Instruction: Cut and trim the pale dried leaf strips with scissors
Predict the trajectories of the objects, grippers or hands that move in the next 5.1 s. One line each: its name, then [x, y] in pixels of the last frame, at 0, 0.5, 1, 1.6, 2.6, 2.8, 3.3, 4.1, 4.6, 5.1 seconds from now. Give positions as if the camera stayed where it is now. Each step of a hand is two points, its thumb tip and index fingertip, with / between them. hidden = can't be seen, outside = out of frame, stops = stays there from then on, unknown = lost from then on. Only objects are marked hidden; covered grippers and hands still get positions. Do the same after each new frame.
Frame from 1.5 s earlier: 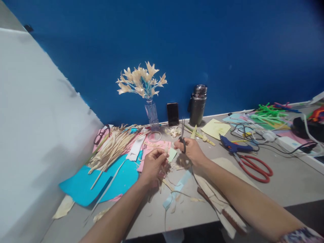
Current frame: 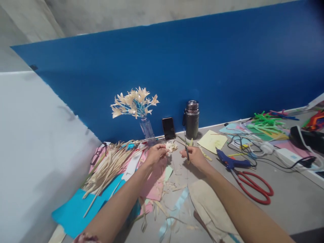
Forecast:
small black-handled scissors: [186, 148] [183, 151] [180, 155] [167, 176] [167, 179] [168, 170] [174, 162] [174, 162] [175, 162] [187, 145]
small folded pale leaf piece: [169, 150] [172, 160] [170, 165] [157, 171] [156, 172] [160, 176] [165, 173] [166, 175] [165, 173] [164, 152]
left hand: [170, 150]/[166, 148] [171, 163]/[171, 159] [171, 164]/[169, 167] [154, 171]/[155, 172] [154, 173]/[153, 173] [156, 172]/[154, 173] [165, 172]/[164, 175] [166, 175]/[164, 178] [165, 174]/[164, 177] [164, 154]/[162, 158]
right hand: [180, 152]/[183, 156] [176, 161]/[175, 153] [170, 165]/[174, 160] [165, 188]/[174, 192] [164, 190]/[175, 195] [163, 183]/[167, 180] [165, 176]/[168, 169] [165, 172]/[168, 170] [165, 172]/[167, 169] [178, 152]/[181, 156]

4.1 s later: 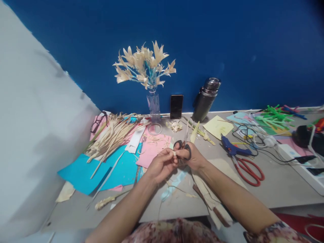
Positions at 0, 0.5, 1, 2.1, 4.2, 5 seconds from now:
small black-handled scissors: [184, 143] [185, 144] [199, 128] [167, 151] [170, 151] [168, 154]
small folded pale leaf piece: [175, 155] [174, 153] [172, 131] hidden hidden hidden
left hand: [175, 154]/[172, 157] [174, 153]/[171, 155] [171, 134]/[169, 137] [174, 156]/[176, 143] unknown
right hand: [175, 152]/[176, 150] [175, 152]/[175, 149] [188, 134]/[190, 138] [174, 156]/[169, 155] [176, 152]/[174, 151] [175, 156]/[172, 153]

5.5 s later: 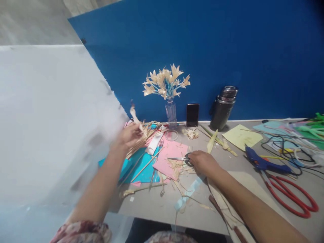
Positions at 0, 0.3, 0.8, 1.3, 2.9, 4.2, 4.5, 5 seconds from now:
wide pale dried leaf strip: [136, 120] [184, 152] [187, 158] [187, 160] [194, 160] [181, 150] [181, 147] [180, 150]
left hand: [142, 124]/[139, 126] [187, 154]/[182, 151] [187, 154]/[184, 157] [186, 152]/[185, 157] [182, 148]/[182, 153] [178, 147]/[177, 155] [179, 147]/[178, 154] [180, 150]/[178, 154]
right hand: [190, 159]/[191, 162] [186, 152]/[184, 152] [186, 152]/[188, 153] [187, 155]/[189, 158] [192, 146]/[192, 152] [179, 148]/[183, 152] [180, 147]/[184, 151] unknown

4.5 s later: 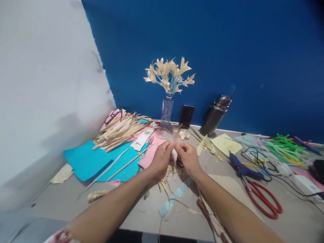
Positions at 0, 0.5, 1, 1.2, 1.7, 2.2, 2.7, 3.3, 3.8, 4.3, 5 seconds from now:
small black-handled scissors: [179, 162] [179, 162] [179, 162] [179, 162] [179, 162] [179, 162] [175, 160] [189, 144] [184, 150] [180, 151] [191, 138]
wide pale dried leaf strip: [175, 145] [174, 148] [174, 145] [175, 144] [170, 144] [165, 137] [170, 139] [169, 133] [166, 138] [165, 139] [172, 142]
thin pale leaf sliver: hidden hidden hidden hidden [174, 159] [246, 178] hidden hidden hidden hidden hidden
left hand: [173, 145]/[170, 153] [173, 148]/[171, 153] [172, 147]/[170, 152] [172, 146]/[171, 151] [165, 141]/[165, 146] [163, 144]/[162, 147] [169, 146]/[168, 147] [166, 142]/[164, 143] [166, 145]/[166, 148] [166, 140]/[167, 141] [173, 147]/[171, 149]

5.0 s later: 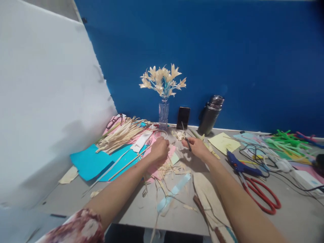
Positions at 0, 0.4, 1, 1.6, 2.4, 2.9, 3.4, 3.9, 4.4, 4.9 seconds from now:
small black-handled scissors: [186, 138] [176, 151] [179, 143] [182, 143] [179, 145] [179, 145] [178, 145] [179, 146] [179, 146] [179, 141]
wide pale dried leaf strip: [169, 142] [163, 137] [170, 150] [170, 154] [168, 153] [168, 152] [167, 153] [169, 158] [168, 156] [167, 150]
left hand: [170, 147]/[168, 149] [163, 140]/[160, 142] [171, 150]/[167, 151] [168, 153]/[167, 156] [171, 155]/[168, 158] [171, 155]/[169, 156] [170, 157]/[171, 156] [168, 155]/[169, 157] [169, 155]/[165, 157] [165, 149]/[166, 151]
right hand: [181, 141]/[185, 146] [174, 157]/[181, 160] [172, 152]/[172, 148] [173, 152]/[174, 149] [169, 155]/[173, 152] [169, 154]/[172, 151] [170, 155]/[173, 152] [170, 158]/[173, 153] [169, 156]/[172, 152] [171, 147]/[172, 148]

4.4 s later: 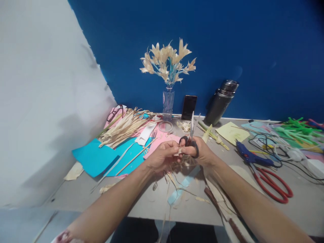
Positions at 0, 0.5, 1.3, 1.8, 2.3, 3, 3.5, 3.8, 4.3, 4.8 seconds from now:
wide pale dried leaf strip: [179, 151] [177, 144] [179, 148] [179, 146] [179, 146] [177, 147] [178, 151] [177, 150] [176, 145] [176, 144]
left hand: [180, 149]/[175, 151] [174, 143]/[176, 144] [180, 147]/[176, 148] [181, 146]/[176, 148] [180, 149]/[179, 148] [177, 147]/[178, 148] [176, 144]/[177, 148] [175, 145]/[175, 149] [179, 147]/[179, 146] [176, 143]/[175, 143]
right hand: [180, 151]/[182, 145] [182, 140]/[181, 141] [180, 148]/[182, 143] [180, 143]/[184, 141] [181, 141]/[184, 141] [180, 144]/[182, 143] [178, 148]/[181, 143] [179, 146]/[181, 143] [179, 142]/[182, 142] [180, 144]/[182, 142]

